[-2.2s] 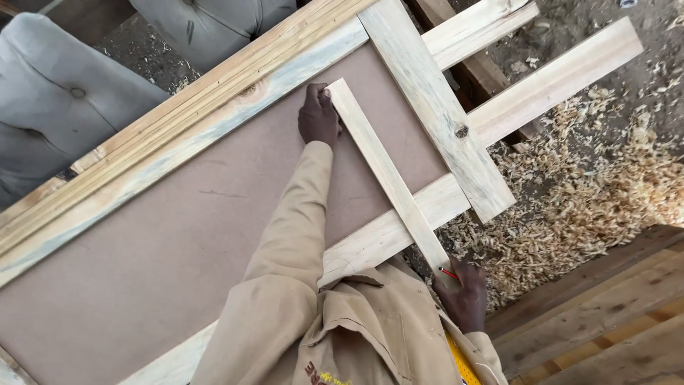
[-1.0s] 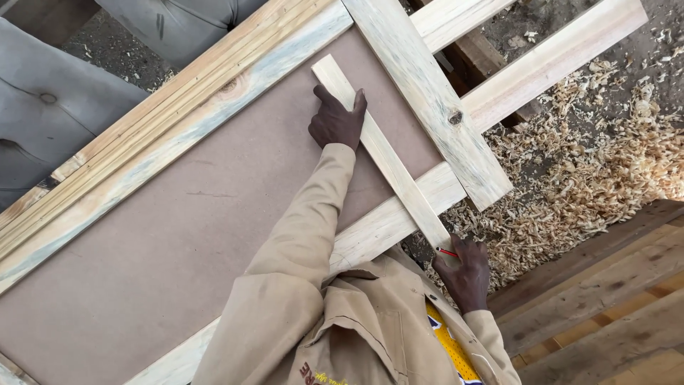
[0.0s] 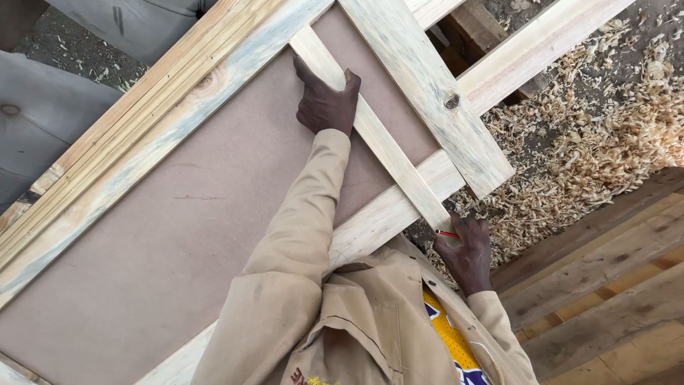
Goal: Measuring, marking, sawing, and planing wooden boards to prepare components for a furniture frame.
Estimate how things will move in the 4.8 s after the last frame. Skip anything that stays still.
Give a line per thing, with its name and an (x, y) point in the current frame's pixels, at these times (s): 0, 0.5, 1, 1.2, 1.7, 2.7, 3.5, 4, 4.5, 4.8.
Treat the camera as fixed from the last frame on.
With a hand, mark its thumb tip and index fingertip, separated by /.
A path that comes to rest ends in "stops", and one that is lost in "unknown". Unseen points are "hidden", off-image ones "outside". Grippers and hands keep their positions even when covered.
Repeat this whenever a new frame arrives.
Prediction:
pale wooden strip: (376, 137) (364, 137) (365, 137) (366, 140) (362, 134) (376, 142) (375, 142) (385, 140) (382, 145) (380, 152)
red pencil: (448, 234) (439, 239) (441, 240) (442, 240) (446, 227) (461, 176) (459, 175) (462, 175) (496, 213) (457, 268)
left hand: (348, 72)/(294, 59) (338, 79)/(284, 66) (363, 102)/(301, 78) (388, 135)/(333, 109) (393, 146)/(372, 129) (398, 145)/(380, 127) (396, 143)/(378, 126) (401, 142)/(383, 125) (401, 145)/(384, 127) (394, 163)/(366, 137)
right hand: (440, 235)/(450, 214) (432, 239)/(441, 220) (433, 237)/(442, 219) (433, 238)/(443, 219) (437, 225)/(447, 207) (439, 170)/(434, 168) (438, 169)/(433, 169) (442, 169)/(436, 169) (483, 185)/(474, 180) (447, 253)/(454, 242)

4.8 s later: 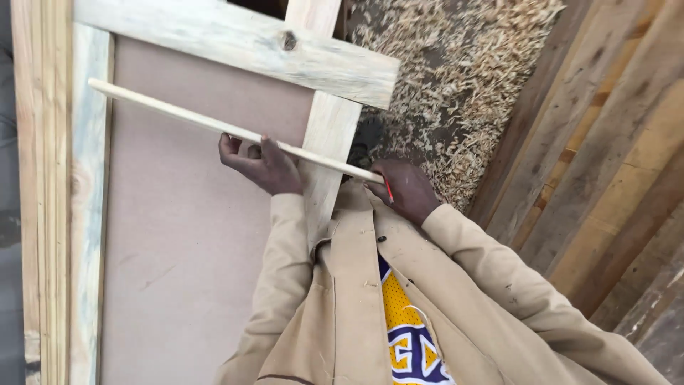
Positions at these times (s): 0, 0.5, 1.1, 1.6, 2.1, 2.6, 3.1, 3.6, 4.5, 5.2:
pale wooden strip: (251, 136) (389, 207) (477, 290) (535, 330) (546, 331) (556, 336) (561, 331) stops
red pencil: (388, 188) (497, 310) outside outside outside outside outside outside outside outside
left hand: (267, 137)/(224, 133) (417, 256)/(417, 229) outside outside outside outside outside outside outside outside
right hand: (369, 183)/(372, 168) (494, 298)/(490, 284) outside outside outside outside outside outside outside outside

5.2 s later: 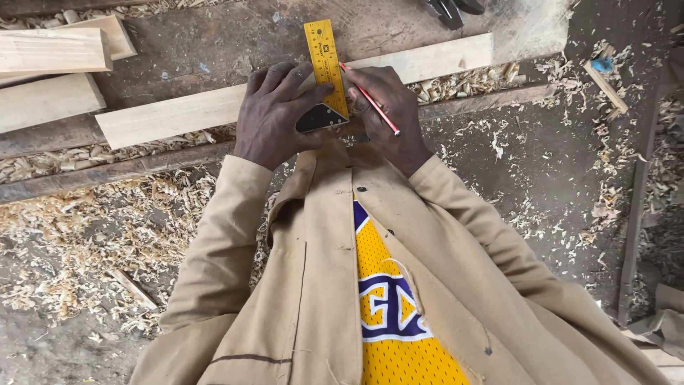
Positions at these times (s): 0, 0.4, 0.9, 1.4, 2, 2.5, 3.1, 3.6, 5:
pale wooden strip: (299, 90) (299, 90) (299, 90) (299, 90) (336, 97) (361, 31) outside outside outside
red pencil: (370, 99) (384, 116) (385, 113) stops
yellow-bladed try square: (327, 77) (330, 75) (310, 61) (176, 5) (195, 25) stops
metal hand plane: (451, 11) (451, 11) (451, 11) outside outside stops
left hand: (329, 138)/(330, 87) (322, 128)/(326, 86) (306, 111)/(298, 76) (186, 42)/(128, 2) (345, 95)/(350, 58) (385, 3)/outside outside outside outside
right hand: (355, 89)/(348, 71) (357, 116)/(363, 126) (380, 114)/(380, 93) outside outside outside outside outside outside

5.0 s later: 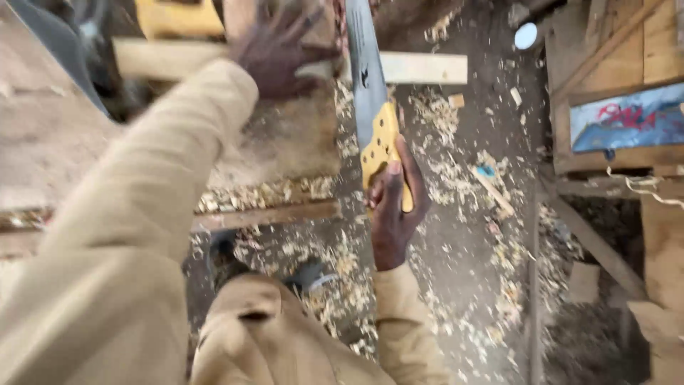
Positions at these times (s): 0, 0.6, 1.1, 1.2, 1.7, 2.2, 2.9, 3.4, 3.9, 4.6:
pale wooden strip: (291, 64) (300, 66) (294, 60) (296, 64) (288, 72) (289, 47) (307, 61) (313, 71) (308, 70) (319, 72)
long hand saw with wooden handle: (370, 91) (363, 43) (361, 44) (364, 74) (356, 66) (356, 42) (387, 78) (380, 75) (379, 93) (393, 17)
left hand: (328, 81)/(342, 46) (328, 84)/(346, 47) (329, 85)/(316, 5) (326, 82)/(310, 5) (327, 85)/(307, 8) (324, 80)/(311, 6) (329, 75)/(313, 5) (326, 82)/(313, 12) (322, 85)/(311, 18) (322, 82)/(315, 12)
right hand: (397, 172)/(398, 145) (394, 132)/(395, 100) (391, 135)/(391, 111) (390, 163)/(390, 140) (385, 148)/(386, 119) (389, 144)/(387, 113) (396, 185)/(395, 160) (386, 169)/(384, 145) (397, 195)/(383, 179) (400, 105)/(398, 77)

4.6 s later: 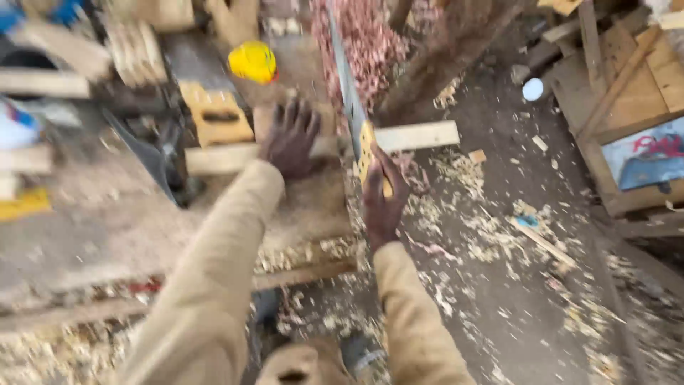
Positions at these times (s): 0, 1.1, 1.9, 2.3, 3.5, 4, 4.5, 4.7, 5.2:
pale wooden strip: (321, 148) (321, 138) (321, 133) (320, 126) (324, 147) (319, 138) (324, 144) (317, 139) (322, 133)
long hand saw with wooden handle: (354, 107) (367, 151) (360, 134) (363, 170) (382, 151) (374, 120) (384, 189) (371, 157) (370, 113)
left hand: (326, 155)/(314, 107) (337, 149)/(319, 101) (334, 147)/(315, 102) (335, 149)/(318, 103) stops
right hand: (376, 164)/(373, 144) (387, 226)/(383, 195) (382, 214)/(378, 192) (387, 267)/(383, 247) (399, 212)/(395, 186) (396, 160)/(391, 144) (404, 269)/(405, 252) (399, 239)/(396, 216) (395, 176)/(389, 155)

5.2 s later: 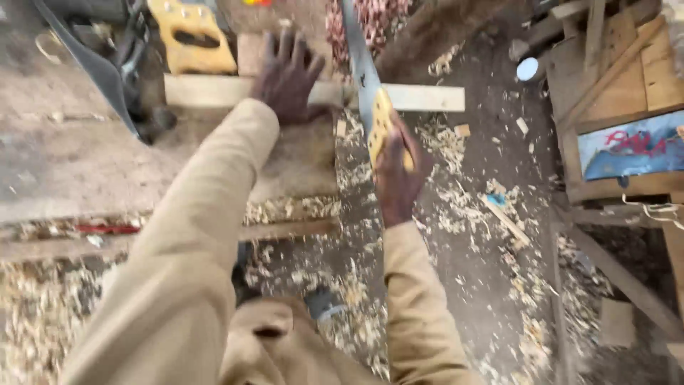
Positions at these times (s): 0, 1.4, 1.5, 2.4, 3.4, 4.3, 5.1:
pale wooden strip: (315, 94) (257, 110) (246, 111) (253, 95) (262, 96) (274, 97) (285, 106)
metal hand plane: (105, 73) (105, 73) (105, 73) (85, 60) (350, 108) (392, 162) (387, 143)
long hand saw with wooden handle: (368, 80) (364, 80) (312, 59) outside outside outside hidden
left hand: (334, 118)/(317, 67) (325, 126)/(312, 76) (329, 128)/(312, 88) (259, 86)/(265, 80) (311, 105)/(318, 91) (324, 117)/(327, 57) (333, 114)/(328, 57)
right hand: (398, 152)/(392, 128) (339, 170)/(340, 141) (267, 117)/(261, 90) (27, 10)/(53, 9) (366, 99)/(375, 66) (441, 173)/(415, 179) (430, 155)/(404, 164)

